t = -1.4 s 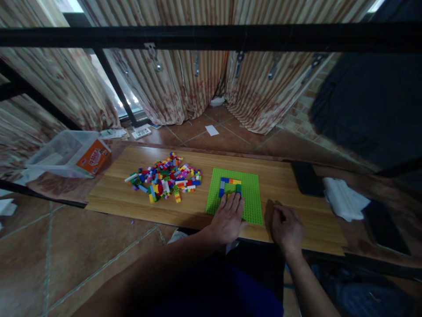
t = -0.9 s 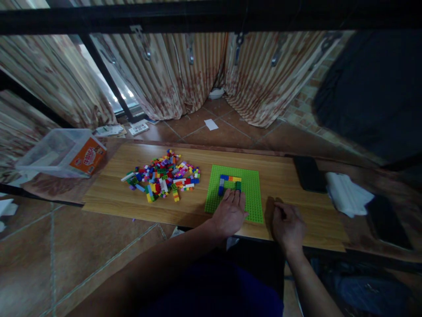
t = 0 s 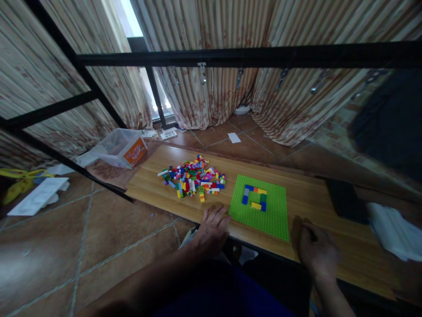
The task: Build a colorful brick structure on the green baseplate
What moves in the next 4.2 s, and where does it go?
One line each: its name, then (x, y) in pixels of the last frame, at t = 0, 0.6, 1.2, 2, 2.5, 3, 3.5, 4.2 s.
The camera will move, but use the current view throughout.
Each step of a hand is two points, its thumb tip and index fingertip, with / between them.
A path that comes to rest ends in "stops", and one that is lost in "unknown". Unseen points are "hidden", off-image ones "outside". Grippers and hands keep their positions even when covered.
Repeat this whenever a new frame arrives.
left hand: (226, 233)/(231, 218) (246, 225)/(248, 207) (253, 220)/(254, 204) (253, 220)/(252, 202) (253, 220)/(257, 206) (254, 220)/(258, 207) (253, 219)/(257, 205) (254, 220)/(255, 204)
right hand: (306, 229)/(303, 225) (294, 219)/(291, 217) (261, 202)/(265, 201) (275, 205)/(269, 202) (268, 208)/(267, 203) (265, 207)/(264, 203) (270, 201)/(269, 198) (265, 200)/(266, 197)

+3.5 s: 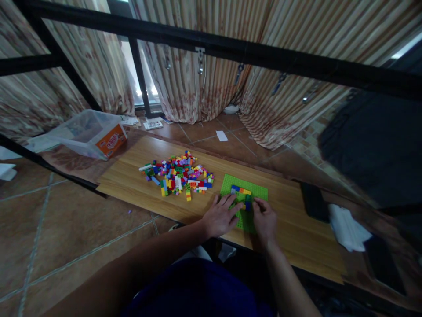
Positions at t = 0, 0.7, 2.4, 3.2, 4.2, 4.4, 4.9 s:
left hand: (238, 219)/(243, 206) (239, 220)/(241, 204) (238, 220)/(238, 200) (233, 220)/(233, 203) (172, 205)/(176, 197) (174, 197)/(177, 189) (184, 190)/(190, 185)
right hand: (255, 203)/(254, 199) (250, 201)/(251, 198) (252, 194)/(251, 199) (258, 194)/(256, 198) (277, 214)/(275, 211) stops

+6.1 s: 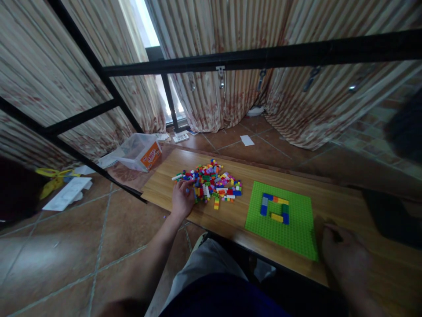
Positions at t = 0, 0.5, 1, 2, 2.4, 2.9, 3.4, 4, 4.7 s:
small light blue brick: hidden (193, 182) (198, 183) (269, 210) (270, 212) (269, 212) (269, 213) (270, 214) hidden
left hand: (191, 188)/(194, 182) (192, 187)/(195, 183) (200, 181)/(199, 184) (266, 213)/(270, 211) (269, 214)/(271, 213) (266, 213)/(268, 215) (265, 214)/(266, 219) (265, 217)/(271, 202) (289, 248)/(286, 222)

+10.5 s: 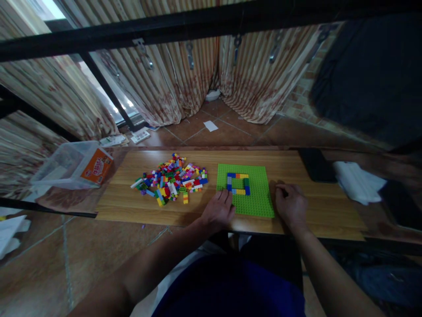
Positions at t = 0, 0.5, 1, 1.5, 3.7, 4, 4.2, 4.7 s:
small lilac brick: hidden hidden hidden hidden hidden (176, 172) (185, 189) (183, 188)
left hand: (235, 207)/(235, 195) (233, 208)/(231, 194) (202, 187)/(202, 181) (200, 186)/(201, 182) (171, 173)/(173, 166) (178, 176)/(178, 172) (184, 190)/(187, 187) (183, 188)/(188, 185)

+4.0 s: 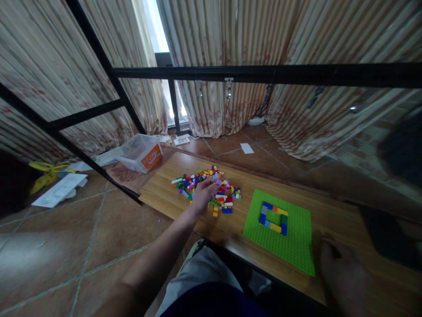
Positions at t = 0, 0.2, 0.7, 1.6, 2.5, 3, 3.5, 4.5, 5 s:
small lilac brick: (218, 182) (223, 201) (220, 200) (221, 184) hidden hidden hidden hidden hidden
small orange brick: hidden hidden hidden hidden hidden hidden (228, 186) (252, 244) (230, 253)
left hand: (219, 187)/(220, 183) (222, 202)/(226, 200) (220, 199)/(226, 198) (223, 184)/(220, 190) (219, 176)/(218, 175) (223, 177)/(219, 174) (227, 188)/(225, 186) (253, 240)/(250, 238) (229, 251)/(228, 254)

